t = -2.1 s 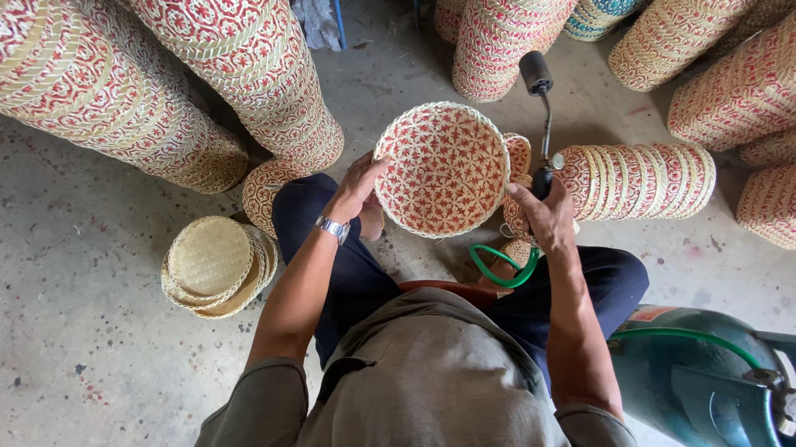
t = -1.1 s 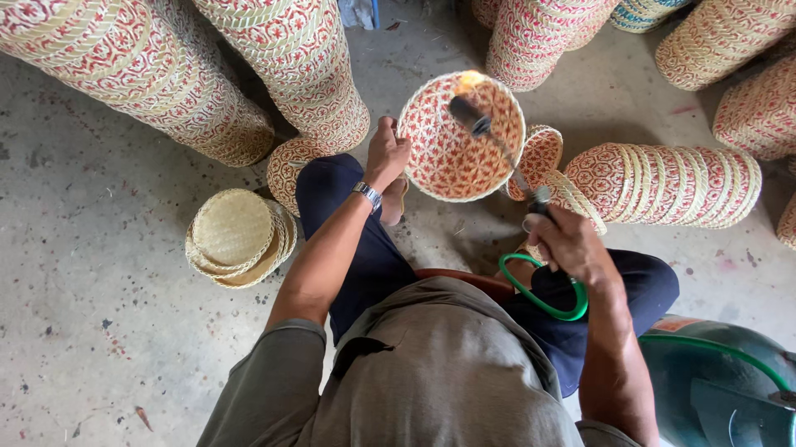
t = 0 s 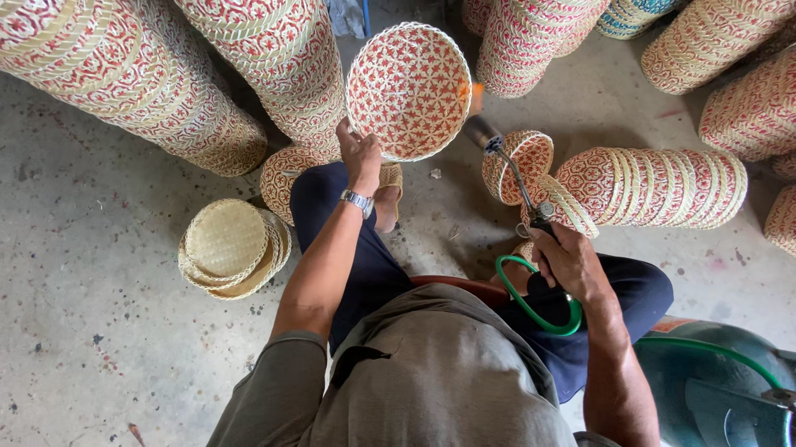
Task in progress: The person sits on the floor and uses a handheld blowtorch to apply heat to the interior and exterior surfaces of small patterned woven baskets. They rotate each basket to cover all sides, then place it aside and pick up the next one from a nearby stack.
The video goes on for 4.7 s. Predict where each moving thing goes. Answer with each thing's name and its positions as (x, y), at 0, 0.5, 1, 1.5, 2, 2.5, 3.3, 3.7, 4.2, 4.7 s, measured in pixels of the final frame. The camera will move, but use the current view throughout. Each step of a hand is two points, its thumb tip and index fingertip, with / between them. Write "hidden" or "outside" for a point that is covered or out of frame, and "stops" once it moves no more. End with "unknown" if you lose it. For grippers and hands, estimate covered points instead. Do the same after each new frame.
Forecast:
gas blowtorch with green hose: (529, 205) (553, 197) (563, 202) (552, 202) (545, 185) (557, 181) (559, 187) (530, 193) (541, 184) (534, 197)
red-patterned woven dome basket: (408, 92) (408, 109) (410, 108) (410, 104) (414, 121) (398, 114) (398, 89) (400, 73) (400, 69) (401, 78)
left hand: (374, 135)/(354, 118) (347, 98)/(347, 82) (388, 54)/(398, 38) (412, 78)/(411, 51) (397, 107)/(400, 96) (344, 94)/(352, 94) (328, 106)/(345, 93) (342, 102)/(355, 91) (335, 85)/(342, 74) (346, 86)/(354, 77)
right hand: (533, 232)/(535, 252) (563, 223)/(558, 246) (583, 235)/(569, 245) (561, 227)/(558, 252) (554, 212)/(553, 235) (577, 210)/(573, 234) (575, 218)/(564, 231) (550, 231)/(546, 250) (557, 222)/(552, 245) (556, 223)/(552, 243)

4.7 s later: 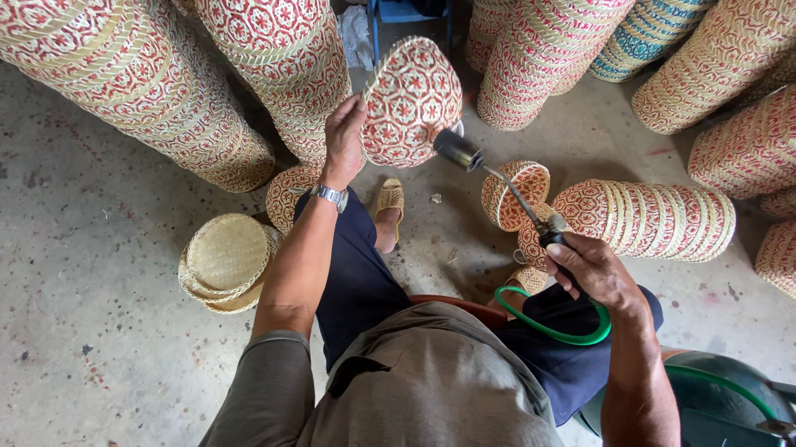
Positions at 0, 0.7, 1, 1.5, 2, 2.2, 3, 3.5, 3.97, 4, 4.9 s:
gas blowtorch with green hose: (534, 217) (532, 225) (563, 183) (564, 195) (597, 193) (603, 203) (618, 219) (630, 222) (627, 216) (624, 212) (530, 235)
red-patterned woven dome basket: (412, 103) (420, 111) (419, 125) (416, 113) (420, 112) (432, 130) (447, 227) (465, 210) (477, 139) (471, 135) (415, 80)
left hand: (360, 107)/(368, 100) (369, 116)/(378, 108) (367, 116)/(376, 113) (371, 127)/(381, 117) (367, 125)/(373, 118) (380, 140)/(387, 132) (435, 211)/(439, 213) (448, 200)/(448, 209) (424, 128)/(428, 141) (417, 119)/(422, 131) (338, 96)/(360, 80)
right hand: (554, 243)/(551, 262) (553, 249)/(558, 273) (585, 214)/(584, 241) (570, 224)/(568, 246) (600, 238)/(587, 247) (601, 246)/(587, 252) (590, 255)/(586, 260) (598, 254)/(591, 256) (611, 252)/(597, 256) (612, 252)/(597, 254) (546, 270)/(544, 291)

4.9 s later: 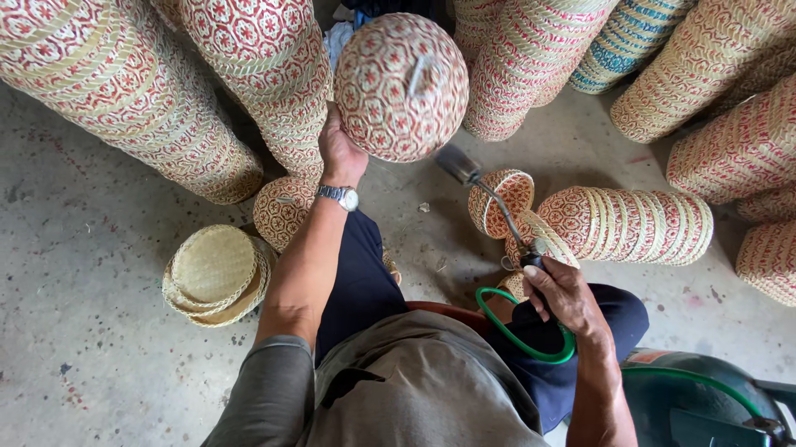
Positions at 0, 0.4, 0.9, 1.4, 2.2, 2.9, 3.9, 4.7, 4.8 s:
gas blowtorch with green hose: (515, 232) (514, 199) (552, 207) (533, 227) (530, 178) (559, 175) (553, 160) (537, 161) (550, 161)
red-patterned woven dome basket: (400, 87) (414, 103) (401, 96) (404, 114) (410, 116) (414, 137) (408, 122) (460, 228) (453, 197)
left hand: (327, 102)/(348, 87) (366, 107)/(374, 106) (336, 95)/(350, 91) (346, 108)/(353, 110) (372, 124)/(382, 122) (374, 135)/(384, 132) (411, 196)/(419, 186) (415, 191)/(409, 190) (400, 189)/(403, 184)
right hand: (532, 266)/(531, 287) (531, 239)/(534, 257) (561, 240)/(555, 262) (547, 253)/(555, 275) (547, 216)/(550, 239) (573, 208)/(572, 234) (541, 198)/(551, 212) (525, 200)/(540, 204) (544, 197)/(546, 211)

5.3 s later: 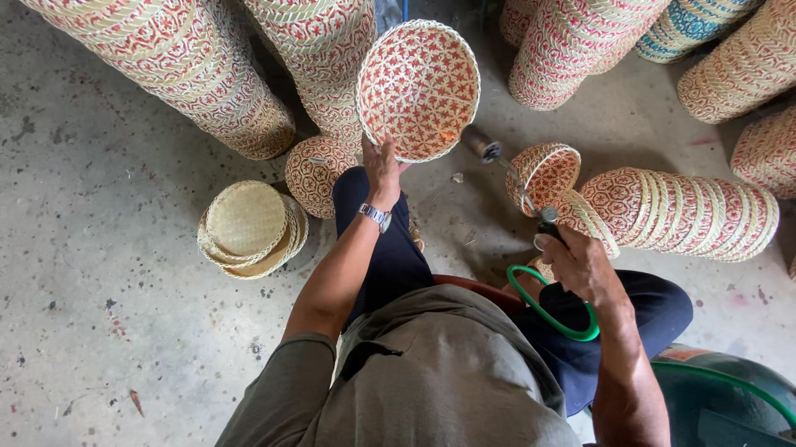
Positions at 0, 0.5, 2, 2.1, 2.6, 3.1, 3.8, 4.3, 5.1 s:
gas blowtorch with green hose: (532, 205) (531, 170) (582, 216) (591, 207) (604, 192) (627, 184) (611, 194) (604, 185) (680, 204)
red-patterned woven dome basket: (418, 91) (449, 107) (431, 88) (431, 83) (424, 81) (297, 145) (314, 173) (309, 177) (307, 175)
red-patterned woven dome basket: (541, 178) (541, 178) (541, 178) (541, 178) (541, 178) (541, 178) (541, 178) (541, 178) (584, 109)
left hand: (388, 136)/(375, 124) (412, 146)/(408, 130) (362, 99)/(373, 96) (374, 101)/(382, 98) (355, 100)/(363, 91) (242, 188)/(247, 175) (335, 175)/(306, 144) (321, 175)/(299, 149) (522, 194)/(531, 190)
right hand: (544, 238)/(544, 242) (540, 206)/(542, 219) (598, 245)/(594, 269) (601, 240)/(594, 263) (606, 228)/(594, 242) (623, 207)/(617, 232) (606, 221)/(601, 237) (593, 215)/(586, 226) (656, 231)/(649, 224)

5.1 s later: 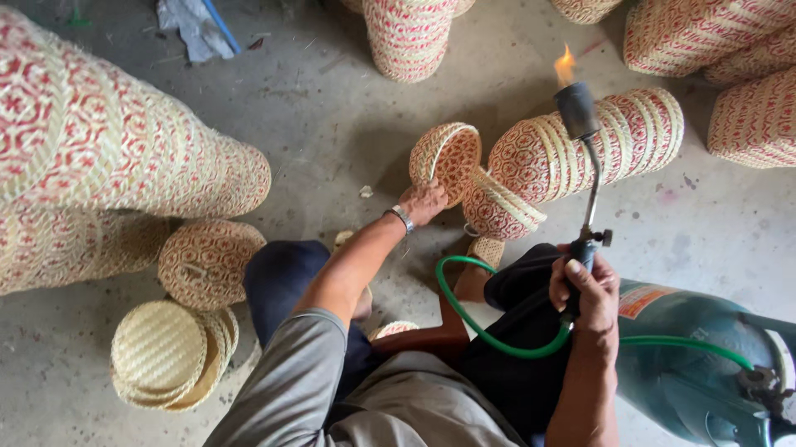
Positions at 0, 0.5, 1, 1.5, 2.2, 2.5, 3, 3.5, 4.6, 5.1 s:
gas blowtorch with green hose: (588, 221) (570, 200) (542, 217) (475, 251) (486, 246) (501, 255) (489, 245) (472, 256) (470, 327) (458, 323)
red-patterned woven dome basket: (443, 163) (420, 179) (425, 209) (415, 259) (411, 247) (400, 244) (396, 267) (396, 258) (270, 215) (243, 176)
red-patterned woven bowl basket: (454, 166) (441, 167) (406, 235) outside outside outside outside outside outside outside
left hand: (433, 208)/(441, 199) (415, 208)/(412, 206) (420, 216)/(415, 223) (396, 298)/(411, 295) (414, 299)/(424, 292) (361, 275)/(373, 267) (384, 306)/(387, 301) (368, 315)/(374, 303) (147, 256)/(170, 269) (100, 246)/(138, 211)
right hand: (572, 262)/(564, 249) (561, 251)/(550, 238) (516, 254)/(524, 257) (412, 315)/(478, 280) (429, 298)/(480, 279) (432, 311)/(491, 287) (424, 298)/(478, 282) (399, 313)/(469, 281) (493, 373)/(502, 387) (490, 378)/(499, 390)

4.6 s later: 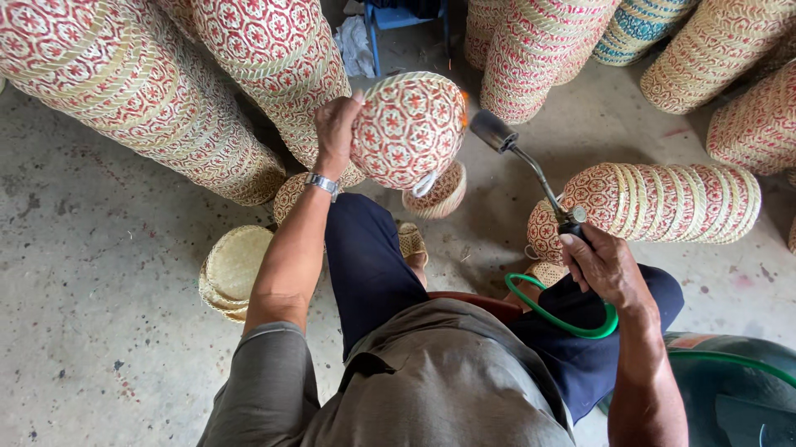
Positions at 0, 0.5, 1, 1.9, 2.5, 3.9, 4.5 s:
gas blowtorch with green hose: (553, 201) (544, 198) (542, 218) (563, 203) (569, 178) (546, 202) (570, 198)
red-patterned woven dome basket: (408, 129) (393, 106) (391, 98) (408, 101) (413, 109) (402, 95) (405, 99)
left hand: (354, 99)/(353, 123) (316, 101)/(340, 92) (313, 90)/(334, 84) (343, 93)/(356, 90) (361, 97)/(374, 109) (345, 111)/(353, 102) (344, 109)/(351, 106)
right hand: (565, 239)/(569, 261) (562, 245)/(565, 265) (565, 248)/(566, 270) (576, 239)/(577, 256) (577, 210)/(580, 235) (567, 227)/(575, 248) (590, 214)/(596, 239)

